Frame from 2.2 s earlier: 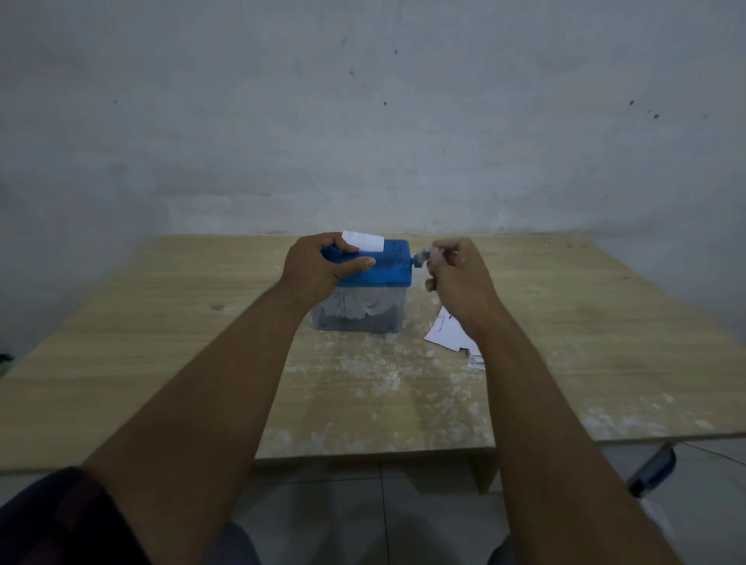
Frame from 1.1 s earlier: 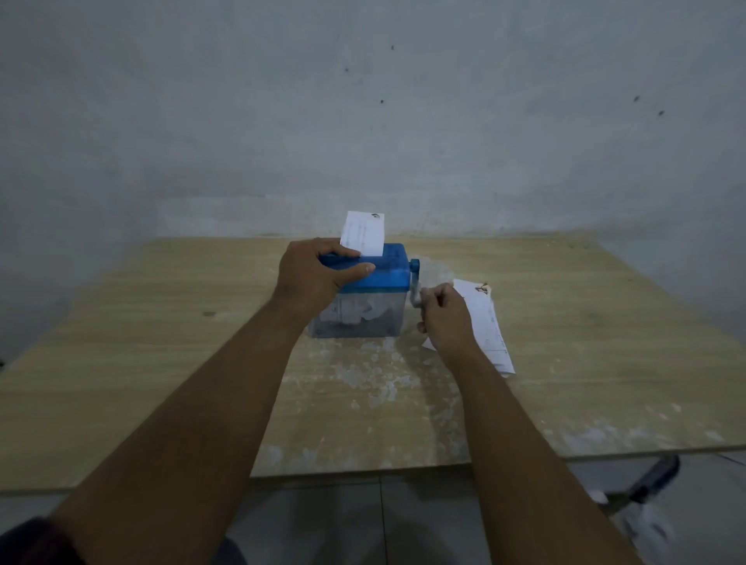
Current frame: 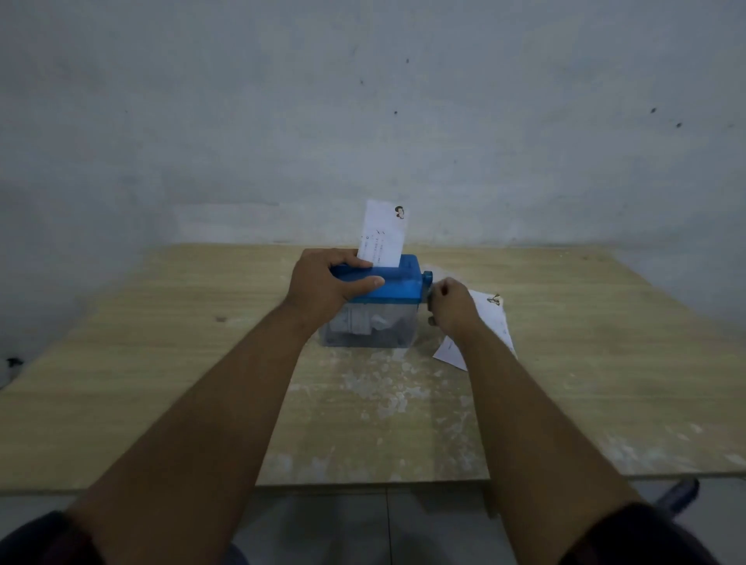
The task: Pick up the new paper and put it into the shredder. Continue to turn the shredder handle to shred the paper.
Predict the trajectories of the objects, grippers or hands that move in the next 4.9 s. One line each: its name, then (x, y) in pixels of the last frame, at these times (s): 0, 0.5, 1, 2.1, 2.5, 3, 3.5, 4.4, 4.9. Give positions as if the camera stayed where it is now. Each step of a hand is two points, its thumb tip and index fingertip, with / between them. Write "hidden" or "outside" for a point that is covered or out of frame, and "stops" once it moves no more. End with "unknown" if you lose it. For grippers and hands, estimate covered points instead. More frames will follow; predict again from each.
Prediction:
shredder crank handle: (428, 283) (434, 271) (428, 286) (427, 292) (433, 285) (430, 277) (432, 308) stops
white paper slip with small logo: (384, 235) (387, 243) (388, 251) (388, 265) (377, 267) hidden hidden hidden hidden
white paper slip with torn notch: (480, 322) (480, 322) (480, 322) (480, 322) (480, 322) (480, 322) (480, 322) (510, 366) (512, 365)
left hand: (376, 282)/(365, 267) (375, 283)/(366, 270) (375, 284)/(366, 271) (377, 283)/(367, 271) (377, 283)/(367, 271) (379, 283)/(368, 271) (380, 281)/(366, 266) (433, 364)/(441, 352) (435, 345)/(439, 338)
right hand: (434, 292)/(432, 300) (449, 245)/(441, 258) (435, 288)/(429, 293) (437, 291)/(431, 302) (456, 275)/(444, 283) (436, 247)/(433, 266) (453, 307)/(449, 327) (462, 359)/(462, 348) (472, 348)/(469, 340)

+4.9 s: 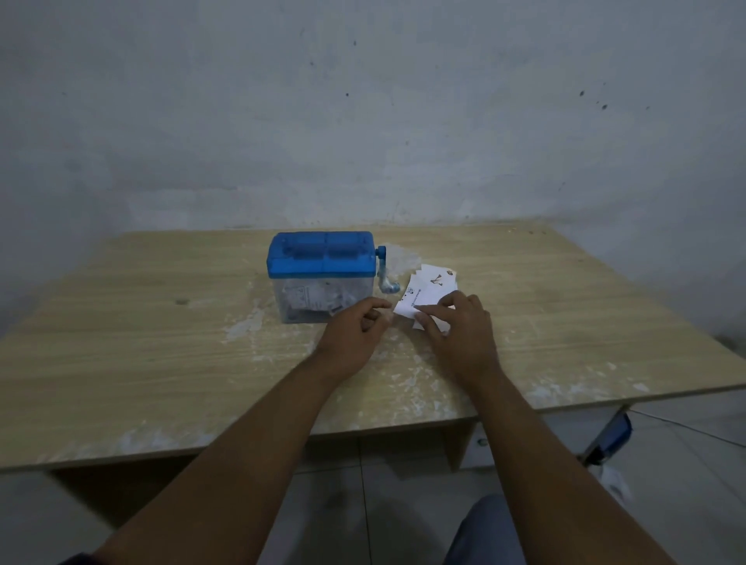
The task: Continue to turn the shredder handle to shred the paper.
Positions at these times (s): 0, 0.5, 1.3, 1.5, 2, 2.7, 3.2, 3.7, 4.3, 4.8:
shredder crank handle: (384, 275) (384, 275) (384, 275) (384, 275) (384, 275) (379, 271) (381, 266) (379, 236) (380, 253) (380, 252)
white paper slip with torn notch: (425, 295) (398, 287) (304, 196) (304, 212) (304, 209) (317, 223) (315, 224) (313, 222) (306, 216) (311, 220)
left hand: (389, 311)/(393, 305) (400, 283)/(390, 290) (312, 233)/(318, 221) (309, 236)/(316, 230) (341, 246)/(331, 235) (340, 250)/(330, 238) (339, 249)/(331, 244) stops
right hand: (423, 312)/(421, 306) (425, 289)/(421, 274) (348, 223)/(335, 203) (351, 235)/(336, 218) (350, 236)/(341, 208) (387, 277)/(382, 283) (400, 282)/(394, 275) (401, 227)/(400, 235) (387, 250)/(385, 259) (401, 254)/(395, 262)

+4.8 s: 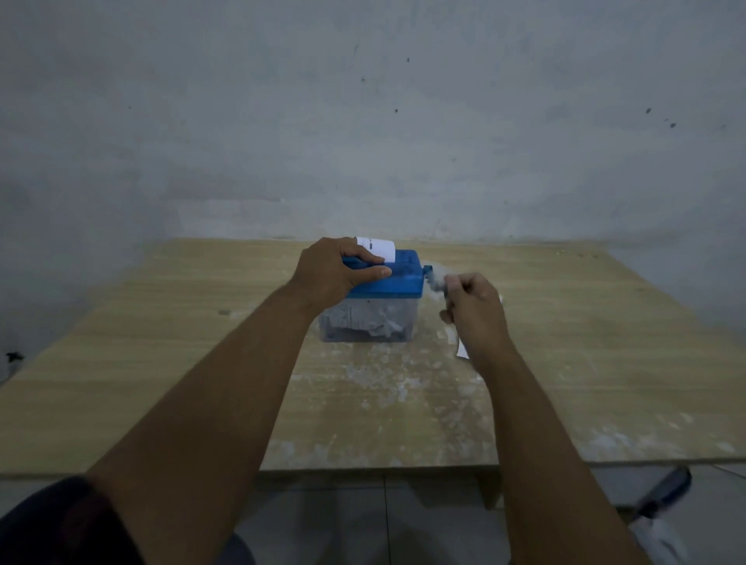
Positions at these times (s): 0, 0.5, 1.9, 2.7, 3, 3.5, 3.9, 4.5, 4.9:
shredder crank handle: (434, 278) (429, 261) (429, 257) (433, 258) (430, 276) (435, 275) (430, 267) (436, 268) (429, 273)
white paper slip with torn notch: (377, 249) (377, 243) (386, 230) (390, 243) (390, 249) (391, 256) (391, 262) hidden hidden
right hand: (451, 278)/(443, 286) (431, 236)/(433, 250) (432, 230)/(432, 246) (447, 233)/(436, 247) (430, 262)/(431, 276) (449, 274)/(438, 279) (436, 250)/(431, 265) (453, 259)/(439, 272) (430, 261)/(427, 274)

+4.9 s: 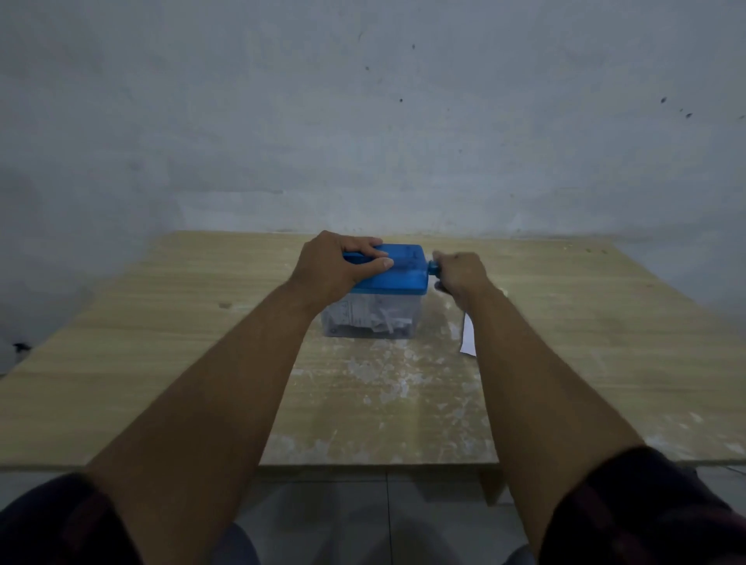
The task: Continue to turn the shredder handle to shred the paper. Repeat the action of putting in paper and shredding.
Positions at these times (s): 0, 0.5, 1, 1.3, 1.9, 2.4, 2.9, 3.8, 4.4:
shredder crank handle: (434, 268) (433, 288) (433, 288) (433, 288) (433, 288) (433, 288) (433, 288) hidden hidden
long white paper slip: (469, 335) (469, 335) (469, 335) (499, 322) (487, 330) (445, 267) (379, 198) (366, 212) (372, 233)
left hand: (390, 260)/(386, 254) (390, 265)/(385, 262) (448, 349)/(461, 343) (441, 344)/(455, 338) (449, 332)/(453, 328) (431, 270)/(439, 248) (364, 203)/(374, 179) (353, 248)/(369, 236) (390, 270)/(382, 250)
right hand: (434, 255)/(431, 269) (463, 300)/(463, 305) (475, 358)/(475, 336) (479, 343)/(475, 348) (468, 337)/(467, 331) (452, 276)/(460, 238) (413, 203)/(396, 153) (393, 239)/(397, 186) (404, 243)/(410, 201)

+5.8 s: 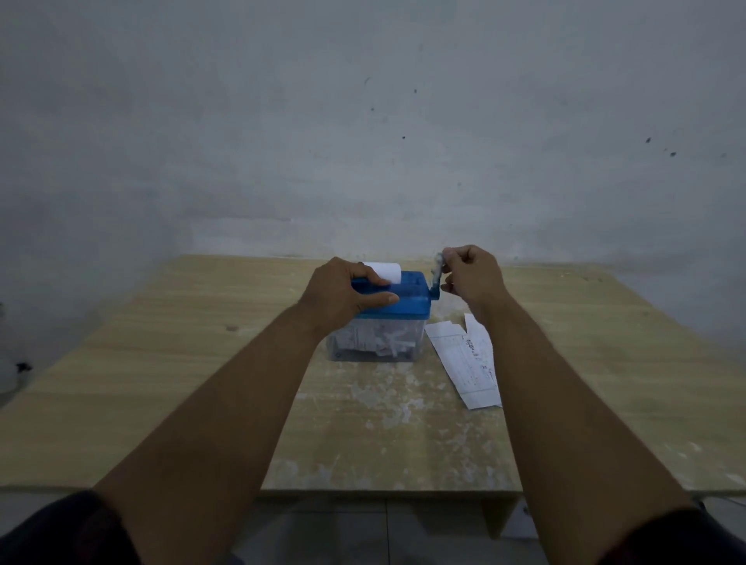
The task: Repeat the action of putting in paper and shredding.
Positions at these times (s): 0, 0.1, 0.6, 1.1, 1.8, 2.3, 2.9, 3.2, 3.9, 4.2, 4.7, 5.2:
shredder crank handle: (437, 277) (436, 288) (438, 311) (439, 277) (441, 307) (437, 276) (437, 316) (437, 317) (439, 277) (439, 300) (446, 291) (439, 294)
long white paper slip: (384, 273) (383, 273) (386, 272) (387, 273) (388, 272) (388, 260) (394, 242) (391, 245) (396, 247) (399, 244) (399, 250) (403, 253)
right hand: (450, 250)/(444, 260) (443, 269)/(440, 276) (452, 324)/(449, 326) (451, 244)/(446, 257) (455, 307)/(448, 316) (447, 240)/(440, 262) (449, 325)/(441, 332) (450, 328)/(443, 333) (446, 242)/(438, 260) (437, 301)/(433, 305) (459, 288)/(450, 291) (439, 267)/(436, 284)

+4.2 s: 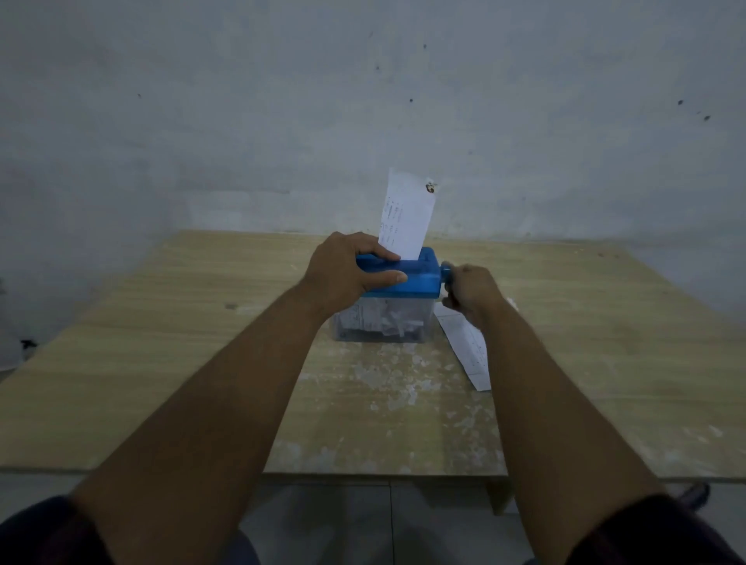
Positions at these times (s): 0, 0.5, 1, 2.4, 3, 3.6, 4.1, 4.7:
shredder crank handle: (448, 277) (457, 267) (448, 271) (445, 287) (451, 252) (445, 289) (453, 255) (449, 297)
long white paper slip: (407, 217) (407, 223) (410, 227) (410, 244) (409, 250) (410, 255) (408, 257) hidden
right hand: (445, 278)/(442, 282) (470, 264)/(461, 267) (448, 242)/(445, 260) (452, 293)/(449, 303) (466, 218)/(455, 240) (453, 295)/(451, 307) (470, 226)/(455, 244) (466, 301)/(460, 315)

